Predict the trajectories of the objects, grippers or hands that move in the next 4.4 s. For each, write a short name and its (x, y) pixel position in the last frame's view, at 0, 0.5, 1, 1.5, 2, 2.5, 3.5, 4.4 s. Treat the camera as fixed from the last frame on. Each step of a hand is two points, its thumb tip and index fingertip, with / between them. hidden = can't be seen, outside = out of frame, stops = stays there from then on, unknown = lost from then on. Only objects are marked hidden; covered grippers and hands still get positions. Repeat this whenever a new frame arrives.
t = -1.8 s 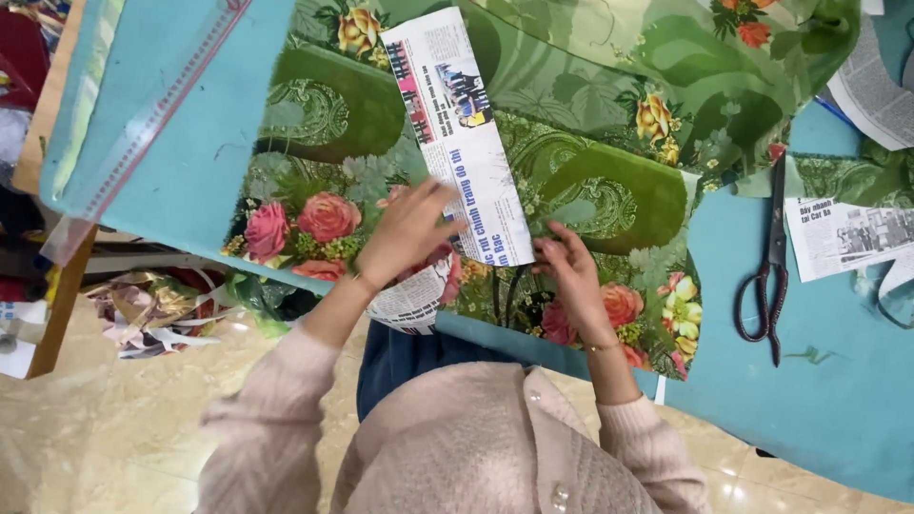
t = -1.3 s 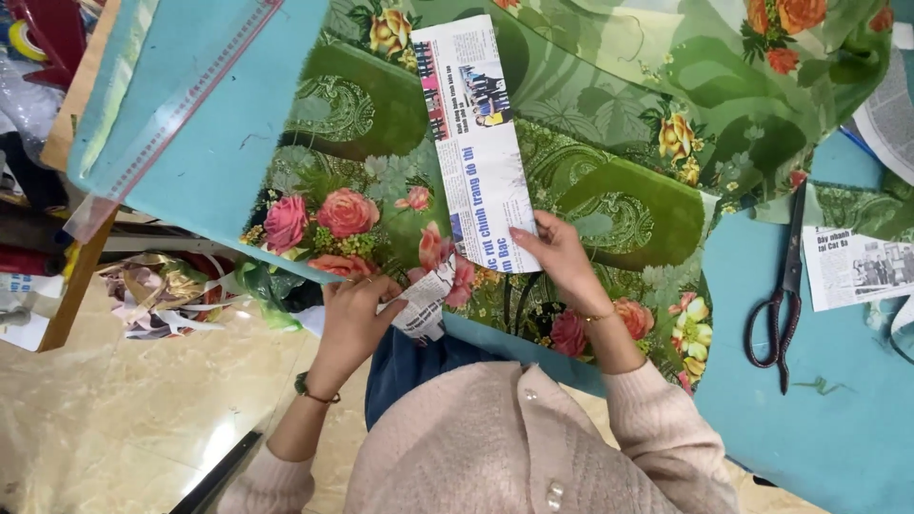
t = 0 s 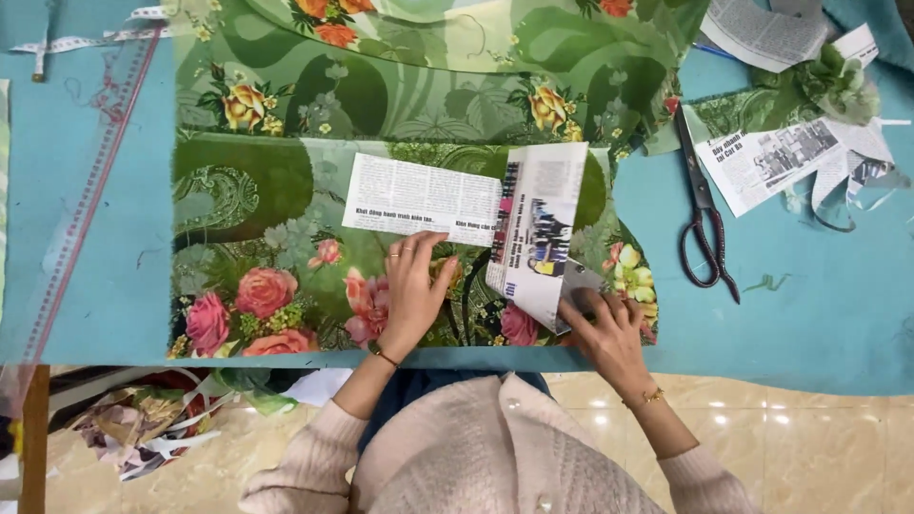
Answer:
newspaper pattern piece: (521, 236) (529, 240) (518, 247) (517, 245) (662, 175) (695, 189) stops
left hand: (454, 261)/(447, 237) (533, 300)/(487, 234) (502, 319)/(474, 255) (495, 320)/(479, 272) (482, 294)/(454, 246) (341, 322)/(332, 320) (208, 345)/(216, 352) (204, 338)/(160, 350)
right hand: (556, 330)/(559, 301) (531, 326)/(517, 316) (525, 339)/(509, 321) (543, 309)/(557, 295) (747, 231)/(754, 232) (771, 312)/(785, 304) (660, 331)/(667, 332) (660, 330)/(670, 323)

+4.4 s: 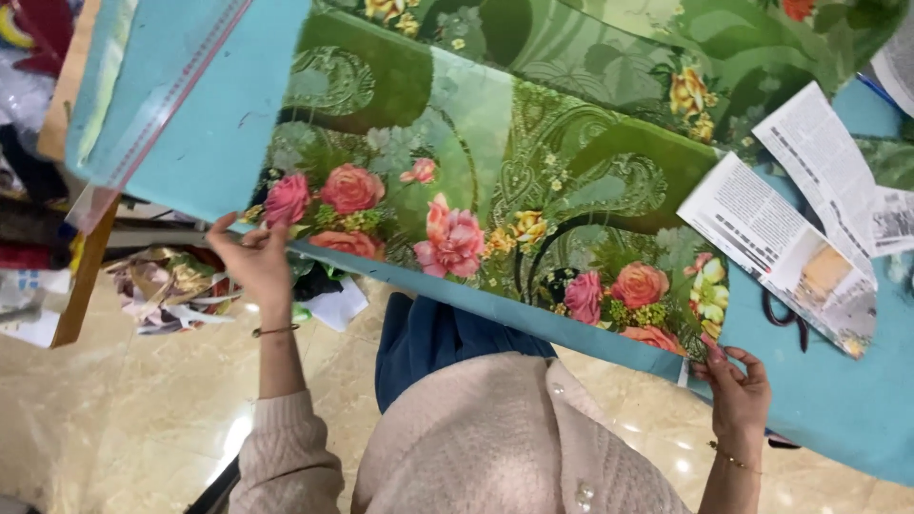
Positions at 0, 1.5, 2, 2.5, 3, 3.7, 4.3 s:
newspaper pattern piece: (793, 228) (783, 237) (827, 224) (835, 225) (578, 232) (570, 244) (564, 244)
left hand: (281, 220)/(241, 218) (571, 272)/(584, 221) (637, 289)/(646, 264) (623, 175)/(692, 186) (447, 243)/(453, 234) (449, 258)/(431, 214) (449, 259)/(431, 216)
right hand: (712, 356)/(724, 352) (872, 339)/(880, 355) outside outside (672, 305)/(679, 292) (666, 318)/(681, 304) (661, 282)/(675, 271)

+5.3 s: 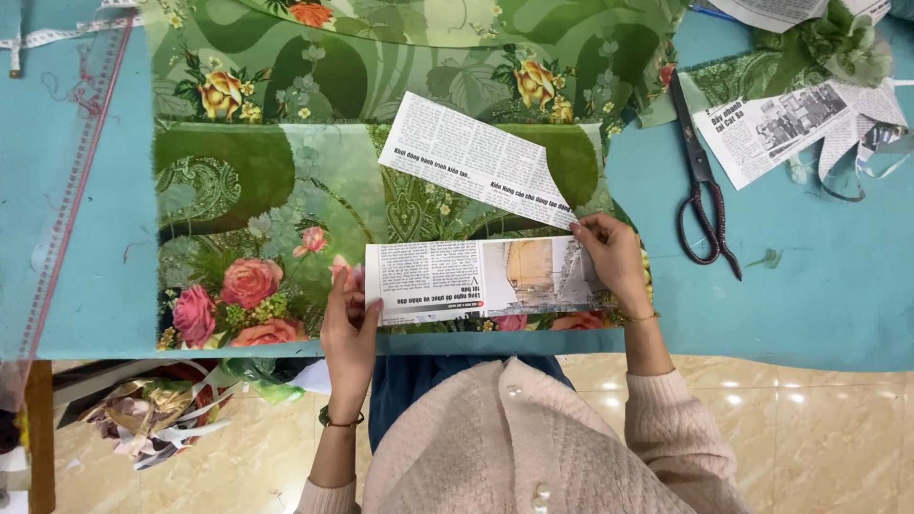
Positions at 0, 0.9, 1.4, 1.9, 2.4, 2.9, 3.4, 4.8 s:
newspaper pattern piece: (488, 243) (777, 142) stops
left hand: (379, 304)/(344, 271) (364, 289)/(348, 262) (212, 144)/(194, 119) (204, 146)/(188, 135) (193, 146)/(183, 132) (222, 78)/(216, 67) (223, 8)/(211, 3) (301, 56)/(279, 12)
right hand: (575, 228)/(574, 226) (882, 190)/(907, 179) (580, 128)/(582, 105) (587, 134)/(595, 129) (578, 129)/(589, 108) (548, 27)/(553, 12) outside (488, 54)/(510, 25)

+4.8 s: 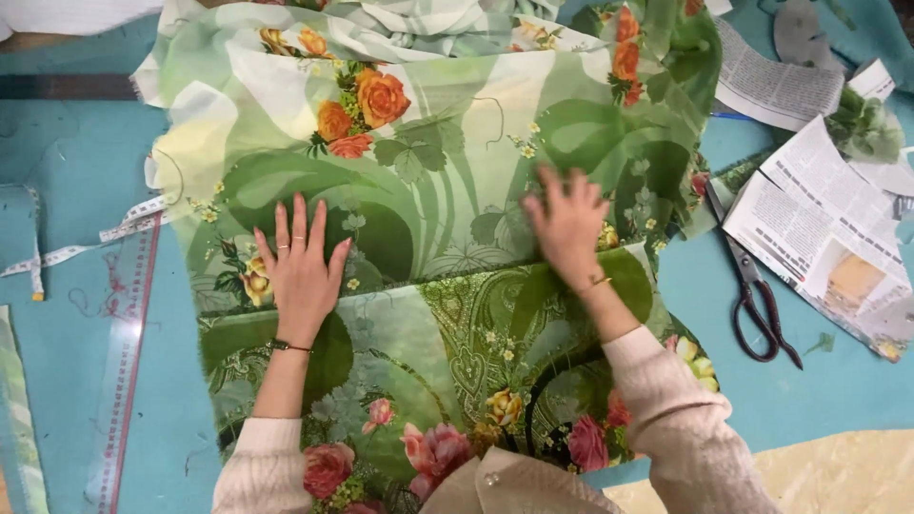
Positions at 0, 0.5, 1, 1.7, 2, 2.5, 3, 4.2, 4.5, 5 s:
green floral fabric: (436, 278) (434, 281) (434, 280) (431, 259) (431, 253) (428, 251) (426, 247) (443, 285) stops
left hand: (351, 240)/(324, 202) (329, 247)/(309, 221) (264, 324)/(237, 314) (229, 297)/(214, 291) (231, 289)/(216, 285) (197, 294)/(186, 293) (201, 296)/(182, 293) (358, 486)/(322, 446) (323, 504)/(287, 484) outside
right hand: (529, 196)/(548, 167) (686, 212)/(701, 196) (623, 258)/(630, 246) (633, 229)/(642, 233) (625, 222)/(634, 224) (635, 214)/(639, 217) (631, 214)/(647, 205) (703, 409)/(725, 371) (768, 420)/(784, 404) (755, 432)/(731, 417)

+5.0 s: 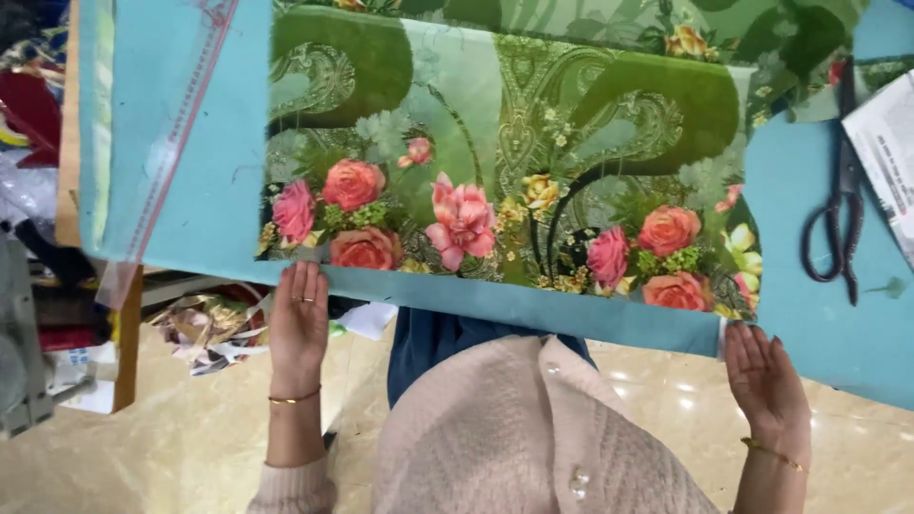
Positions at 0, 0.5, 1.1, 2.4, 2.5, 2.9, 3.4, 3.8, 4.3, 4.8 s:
left hand: (285, 275)/(295, 265) (288, 245)/(285, 247) (281, 249)/(277, 260) (334, 226)/(299, 190) (330, 224)/(293, 190) (364, 200)/(331, 162) (358, 44)/(353, 10) (329, 35)/(311, 11) (314, 23)/(298, 17) (313, 24)/(299, 14)
right hand: (776, 337)/(752, 326) (761, 314)/(758, 311) (755, 311)/(753, 311) (699, 280)/(736, 249) (710, 283)/(747, 254) (808, 307)/(839, 289) (756, 133)/(757, 121) (717, 96)/(732, 80) (731, 87)/(740, 89) (728, 86)/(738, 83)

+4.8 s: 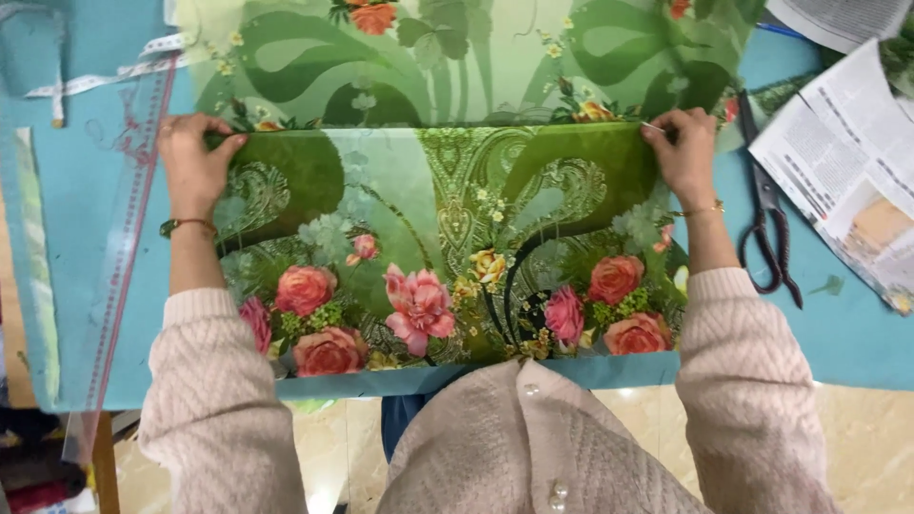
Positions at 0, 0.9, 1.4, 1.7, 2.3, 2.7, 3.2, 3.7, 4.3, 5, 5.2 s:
newspaper pattern piece: (845, 168) (845, 168) (845, 168) (845, 168) (845, 168) (845, 168) (845, 168) (845, 168) (845, 168) (845, 168) (905, 178)
left hand: (244, 136)/(228, 131) (248, 395)/(244, 385) (247, 365)/(247, 366) (256, 361)/(258, 369) (260, 360)/(258, 376) (268, 359)/(263, 375) (268, 363)/(255, 378) (270, 364)/(220, 371) (300, 329)/(254, 312) (409, 346)/(371, 315) (411, 353)/(374, 324)
right hand: (645, 128)/(653, 125) (738, 351)/(733, 344) (730, 332)/(728, 334) (722, 339)/(730, 331) (711, 341)/(711, 342) (731, 330)/(736, 339) (715, 339)/(738, 341) (708, 330)/(725, 318) (640, 311)/(664, 277) (758, 167)/(794, 130) (775, 151)/(796, 121)

